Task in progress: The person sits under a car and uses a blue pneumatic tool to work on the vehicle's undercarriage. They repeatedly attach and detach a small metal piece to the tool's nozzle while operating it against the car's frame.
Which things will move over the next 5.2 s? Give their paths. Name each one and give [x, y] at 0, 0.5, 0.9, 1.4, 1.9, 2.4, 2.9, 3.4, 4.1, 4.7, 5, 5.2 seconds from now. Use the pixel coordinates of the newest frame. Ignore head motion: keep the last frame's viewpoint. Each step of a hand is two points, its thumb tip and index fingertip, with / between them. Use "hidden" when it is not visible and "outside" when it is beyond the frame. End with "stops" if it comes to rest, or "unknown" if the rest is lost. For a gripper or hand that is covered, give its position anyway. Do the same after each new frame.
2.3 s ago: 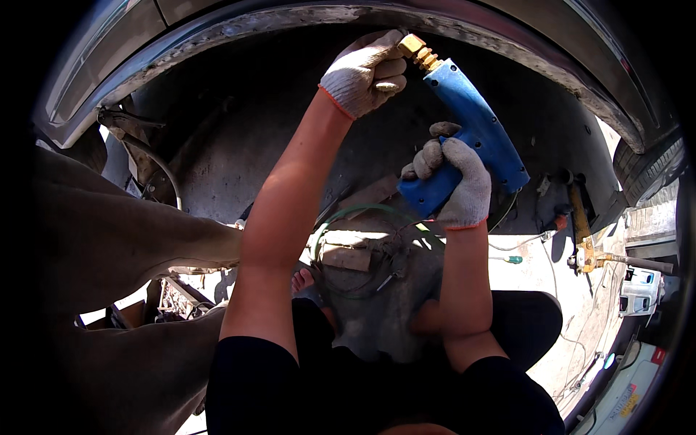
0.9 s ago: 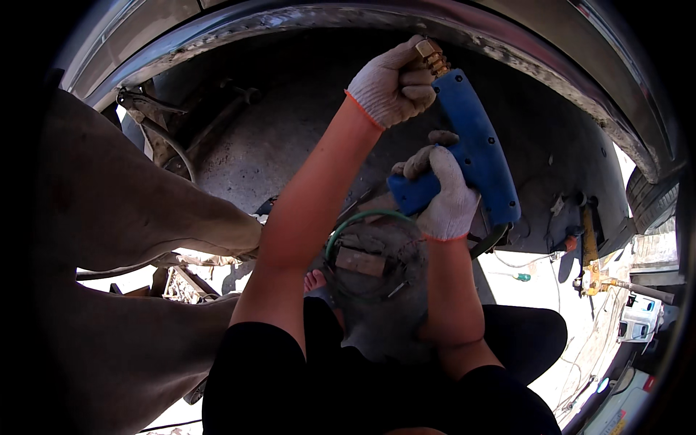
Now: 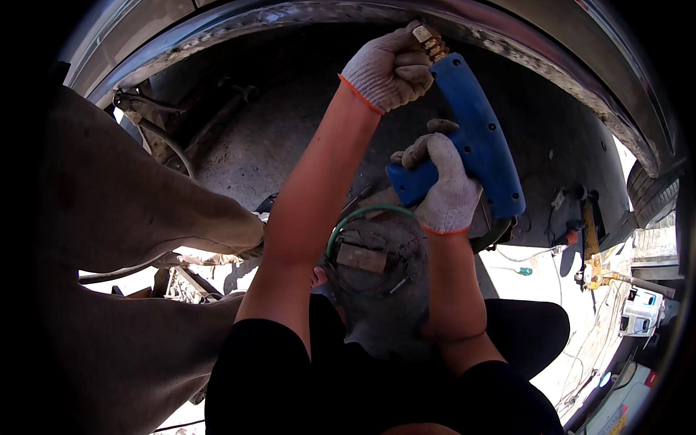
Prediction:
blue welding gun with brass tip: [476, 130] [480, 130] [474, 156] [491, 175] [495, 173] [495, 147] [492, 135] [493, 137] [506, 140] [500, 139] stops
small metal washer: hidden hidden hidden hidden [441, 60] [439, 36] hidden hidden hidden hidden hidden hidden
left hand: [411, 24]/[412, 36] [409, 23]/[414, 37] [391, 66]/[407, 65] [425, 65]/[432, 70] [431, 61]/[445, 65] [427, 37]/[442, 48] [418, 31]/[438, 36] [422, 31]/[434, 36] [438, 32]/[436, 44] [430, 28]/[437, 40] stops
right hand: [435, 136]/[430, 122] [439, 136]/[435, 122] [437, 165]/[434, 140] [457, 183]/[454, 159] [463, 181]/[459, 161] [456, 152]/[452, 135] [451, 140]/[447, 125] [454, 140]/[449, 124] [475, 141]/[464, 125] [456, 141]/[453, 125] stops

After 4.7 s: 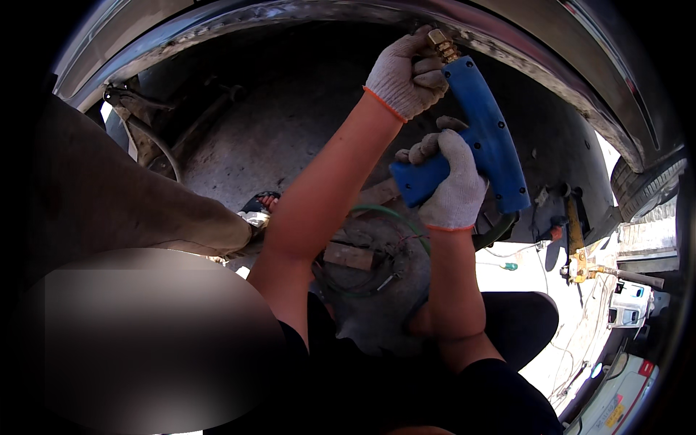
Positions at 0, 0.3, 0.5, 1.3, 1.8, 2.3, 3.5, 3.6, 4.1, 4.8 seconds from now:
blue welding gun with brass tip: [486, 133] [483, 133] [484, 133] [489, 128] [495, 126] [493, 151] [515, 231] [511, 230] [501, 231] [502, 242]
small metal washer: hidden hidden hidden hidden hidden hidden [395, 197] [392, 197] [404, 195] [394, 220]
left hand: [420, 29]/[426, 40] [420, 31]/[426, 40] [417, 31]/[422, 38] [420, 33]/[418, 41] [418, 32]/[413, 46] [408, 79]/[414, 80] [388, 179]/[406, 182] [386, 182]/[401, 180] [394, 190]/[396, 205] [390, 229]/[390, 204]
right hand: [445, 135]/[441, 120] [441, 135]/[438, 121] [443, 135]/[438, 121] [447, 132]/[443, 119] [454, 127]/[448, 119] [461, 164]/[453, 145] [514, 244]/[496, 241] [510, 244]/[491, 241] [503, 248]/[484, 247] [513, 266]/[489, 260]

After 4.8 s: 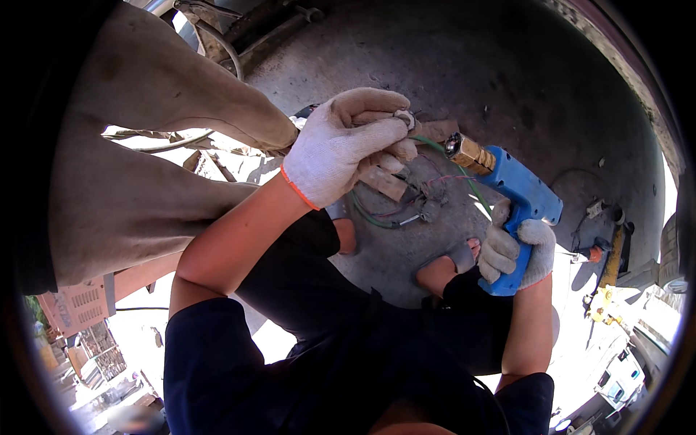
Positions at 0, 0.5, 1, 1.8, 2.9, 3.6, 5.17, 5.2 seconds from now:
blue welding gun with brass tip: [523, 196] [520, 207] [517, 214] [512, 214] [513, 216] [512, 218] [471, 58] [472, 56]
small metal washer: [403, 121] [425, 157] [411, 150] [407, 142] [421, 166] [427, 149] hidden hidden
left hand: [394, 125]/[406, 108] [413, 152]/[417, 142] [398, 133]/[410, 146] [391, 136]/[406, 136] [409, 163]/[419, 149] [417, 150]/[425, 141] outside outside
right hand: [528, 230]/[504, 210] [513, 243]/[490, 219] [510, 250]/[486, 225] [507, 250]/[483, 227] [508, 256]/[484, 232] [499, 253]/[480, 225] [425, 42]/[438, 34] [425, 42]/[439, 33]

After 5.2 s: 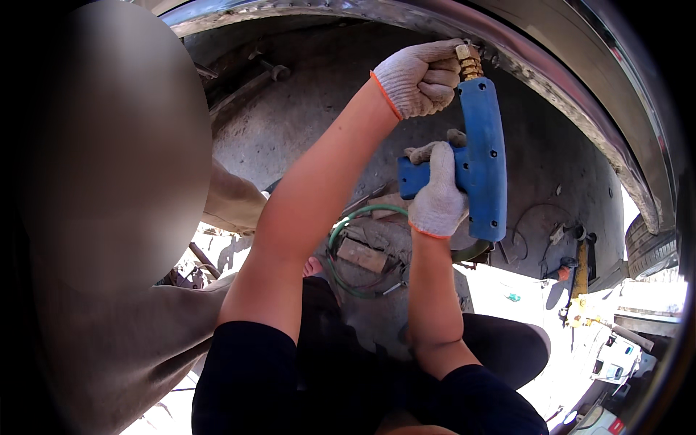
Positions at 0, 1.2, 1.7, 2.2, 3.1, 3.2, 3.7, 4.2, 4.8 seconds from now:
blue welding gun with brass tip: [481, 161] [462, 156] [461, 156] [464, 157] [497, 271] [503, 273] [485, 300] [485, 297] [478, 299]
small metal washer: hidden hidden hidden hidden hidden hidden [429, 282] [427, 293] [414, 265]
left hand: [453, 40]/[462, 56] [447, 40]/[455, 54] [444, 39]/[454, 56] [446, 40]/[453, 55] [411, 161]/[414, 148] [417, 190]/[419, 174] [431, 294]/[425, 248] [431, 300]/[421, 283] [409, 268]/[411, 263]
right hand: [439, 145]/[448, 132] [424, 145]/[440, 135] [423, 146]/[433, 137] [428, 144]/[432, 140] [476, 286]/[466, 267] [484, 290]/[473, 270] [476, 322]/[462, 301] [479, 321]/[463, 304] [467, 324]/[452, 305]

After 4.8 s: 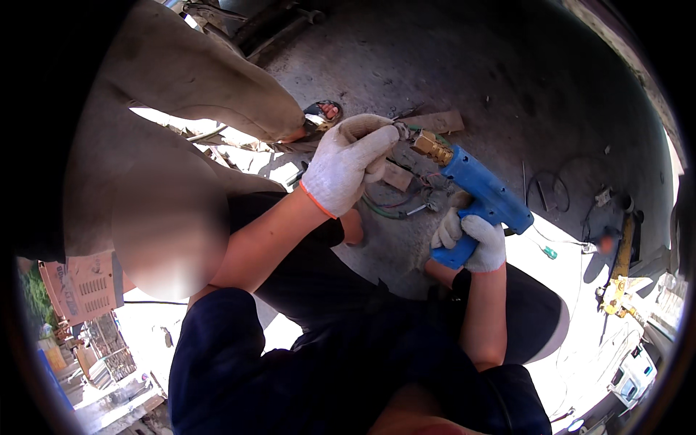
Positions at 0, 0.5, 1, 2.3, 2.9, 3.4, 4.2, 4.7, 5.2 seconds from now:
blue welding gun with brass tip: [485, 195] [483, 166] [451, 42] [424, 23] [429, 25] [434, 22] [438, 67] [466, 157] [482, 161]
small metal washer: [400, 132] [410, 77] hidden hidden hidden hidden outside stops
left hand: [392, 132]/[399, 132] [399, 76]/[403, 83] outside outside outside outside [393, 5]/[409, 9] [380, 13]/outside outside
right hand: [471, 222]/[455, 199] [457, 187]/[448, 169] [404, 43]/[410, 38] [382, 19]/[390, 24] [387, 21]/[395, 22] [390, 16]/[402, 15] [396, 74]/[394, 84] [448, 179]/[437, 168] [464, 183]/[451, 172]

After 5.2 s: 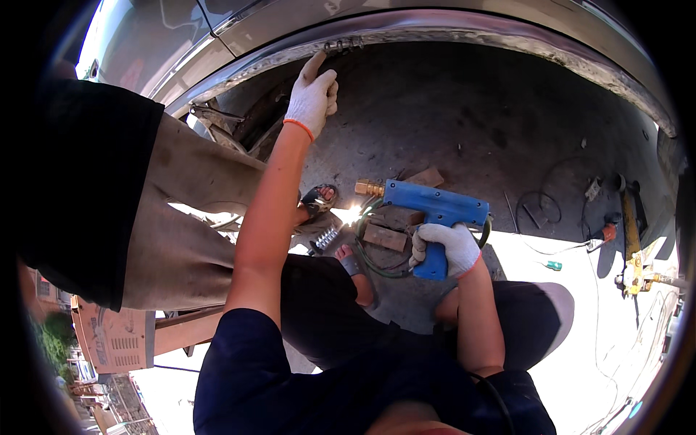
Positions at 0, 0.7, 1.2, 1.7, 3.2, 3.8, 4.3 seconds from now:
blue welding gun with brass tip: [436, 207] [439, 207] [440, 207] [441, 207] [448, 206] [442, 208] [389, 160]
small metal washer: hidden [327, 150] [346, 155] [354, 170] [363, 170] [368, 174] hidden
left hand: [334, 74]/[326, 57] [332, 147]/[337, 152] [346, 159]/[360, 153] [347, 171]/[368, 155] [357, 169]/[361, 166] [358, 168]/[363, 167] [322, 107]/[331, 110]
right hand: [424, 228]/[414, 223] [430, 228]/[418, 220] [432, 229]/[419, 221] [434, 228]/[420, 221] [438, 227]/[425, 212] [432, 230]/[421, 217] [363, 175]/[362, 171]

